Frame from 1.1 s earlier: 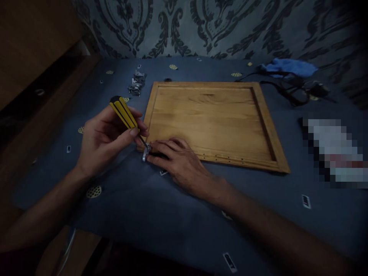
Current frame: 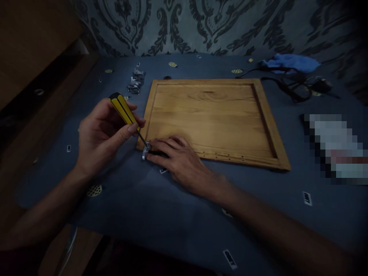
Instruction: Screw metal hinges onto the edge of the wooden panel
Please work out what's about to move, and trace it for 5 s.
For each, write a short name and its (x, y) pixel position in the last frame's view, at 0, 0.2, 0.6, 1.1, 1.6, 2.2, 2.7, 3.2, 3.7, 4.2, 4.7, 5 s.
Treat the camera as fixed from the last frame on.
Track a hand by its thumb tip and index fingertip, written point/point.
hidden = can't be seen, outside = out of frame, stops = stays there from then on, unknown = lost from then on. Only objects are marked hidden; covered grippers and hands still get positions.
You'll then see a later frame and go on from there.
yellow and black screwdriver: (130, 120) (121, 114) (127, 117) (127, 119) (128, 122) (122, 116) (128, 120) (128, 119) (129, 121) (129, 120) (126, 124) (127, 121)
left hand: (144, 127)/(136, 108) (132, 121)/(126, 99) (142, 126)/(136, 107) (140, 122)/(137, 111) (144, 128)/(133, 111) (132, 120)/(124, 100) (138, 127)/(129, 105) (138, 128)/(128, 106) (145, 132)/(132, 113) (144, 131)/(137, 108) (145, 134)/(130, 116) (144, 129)/(132, 114)

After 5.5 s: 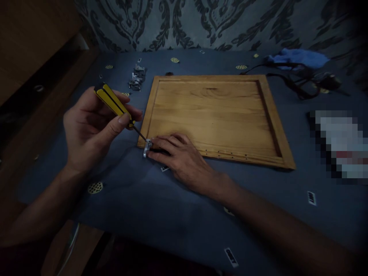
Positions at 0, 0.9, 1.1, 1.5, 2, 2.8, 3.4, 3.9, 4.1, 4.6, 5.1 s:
yellow and black screwdriver: (121, 112) (128, 117) (130, 116) (130, 116) (133, 116) (137, 117) (144, 125) (146, 130) (148, 128) stops
left hand: (136, 117)/(129, 99) (148, 131)/(135, 112) (147, 130)/(136, 102) (144, 124)/(137, 98) (140, 126)/(138, 99) (144, 122)/(127, 108) (153, 127)/(139, 125) (143, 131)/(140, 120) (143, 153)/(146, 135) (151, 159)/(156, 138) (151, 159)/(155, 140)
right hand: (161, 156)/(145, 154) (159, 157)/(145, 153) (160, 157)/(145, 154) (160, 157)/(145, 154) (160, 157)/(145, 154) (160, 157)/(145, 153) (162, 156)/(145, 155) (163, 155)/(145, 154) (162, 155)/(145, 153) (161, 155)/(147, 154) (168, 151)/(146, 144)

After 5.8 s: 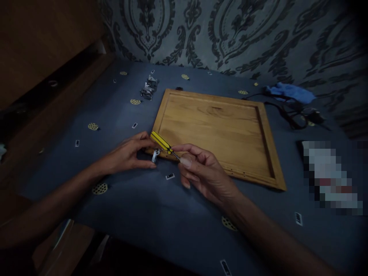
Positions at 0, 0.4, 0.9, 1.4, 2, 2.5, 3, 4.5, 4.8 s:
yellow and black screwdriver: (167, 148) (177, 156) (177, 149) (183, 116) (174, 124) (169, 127) hidden (166, 118) (164, 121)
right hand: (177, 159)/(171, 151) (182, 166)/(175, 159) (176, 153)/(180, 152) (163, 117)/(175, 109) (157, 129)/(170, 125) (155, 135)/(169, 131) unknown

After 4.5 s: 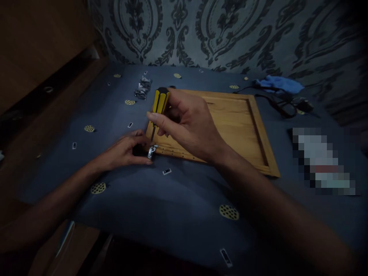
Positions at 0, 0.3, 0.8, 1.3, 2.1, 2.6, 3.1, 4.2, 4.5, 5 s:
yellow and black screwdriver: (158, 113) (157, 116) (154, 120) (153, 124) (154, 127) (156, 117) (153, 121) (152, 132) (157, 117) (156, 120)
right hand: (142, 115)/(157, 121) (142, 119)/(156, 125) (138, 125)/(153, 129) (141, 132)/(152, 132) (140, 138)/(153, 139) (138, 120)/(161, 127) (138, 126)/(156, 131) (141, 140)/(153, 143) (138, 120)/(158, 126) (139, 124)/(157, 128)

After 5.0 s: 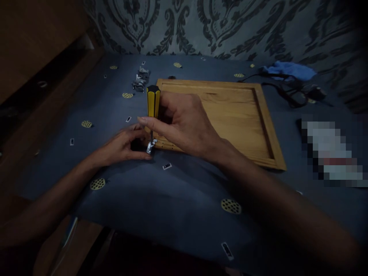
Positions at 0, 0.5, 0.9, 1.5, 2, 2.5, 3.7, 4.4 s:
yellow and black screwdriver: (153, 112) (151, 116) (151, 116) (151, 118) (163, 95) (153, 112) (152, 116) (153, 113)
right hand: (135, 117)/(154, 121) (134, 122)/(157, 125) (140, 124)/(148, 124) (134, 128)/(148, 120) (128, 99)/(155, 108) (127, 113)/(155, 120) (131, 125)/(151, 123) (130, 117)/(153, 118)

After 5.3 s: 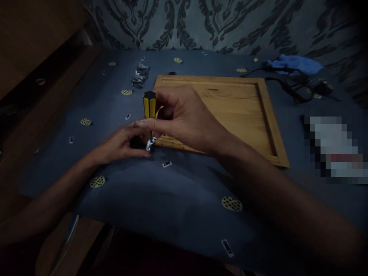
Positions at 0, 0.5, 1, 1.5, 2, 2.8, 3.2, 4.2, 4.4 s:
yellow and black screwdriver: (150, 113) (154, 105) (152, 109) (151, 113) (149, 115) (151, 110) (150, 114) (151, 105) (153, 102)
right hand: (125, 124)/(152, 122) (126, 108)/(158, 112) (134, 112)/(153, 116) (138, 124)/(148, 126) (131, 121)/(147, 125) (134, 113)/(151, 120) (134, 121)/(147, 124) (127, 105)/(158, 114) (128, 102)/(157, 112)

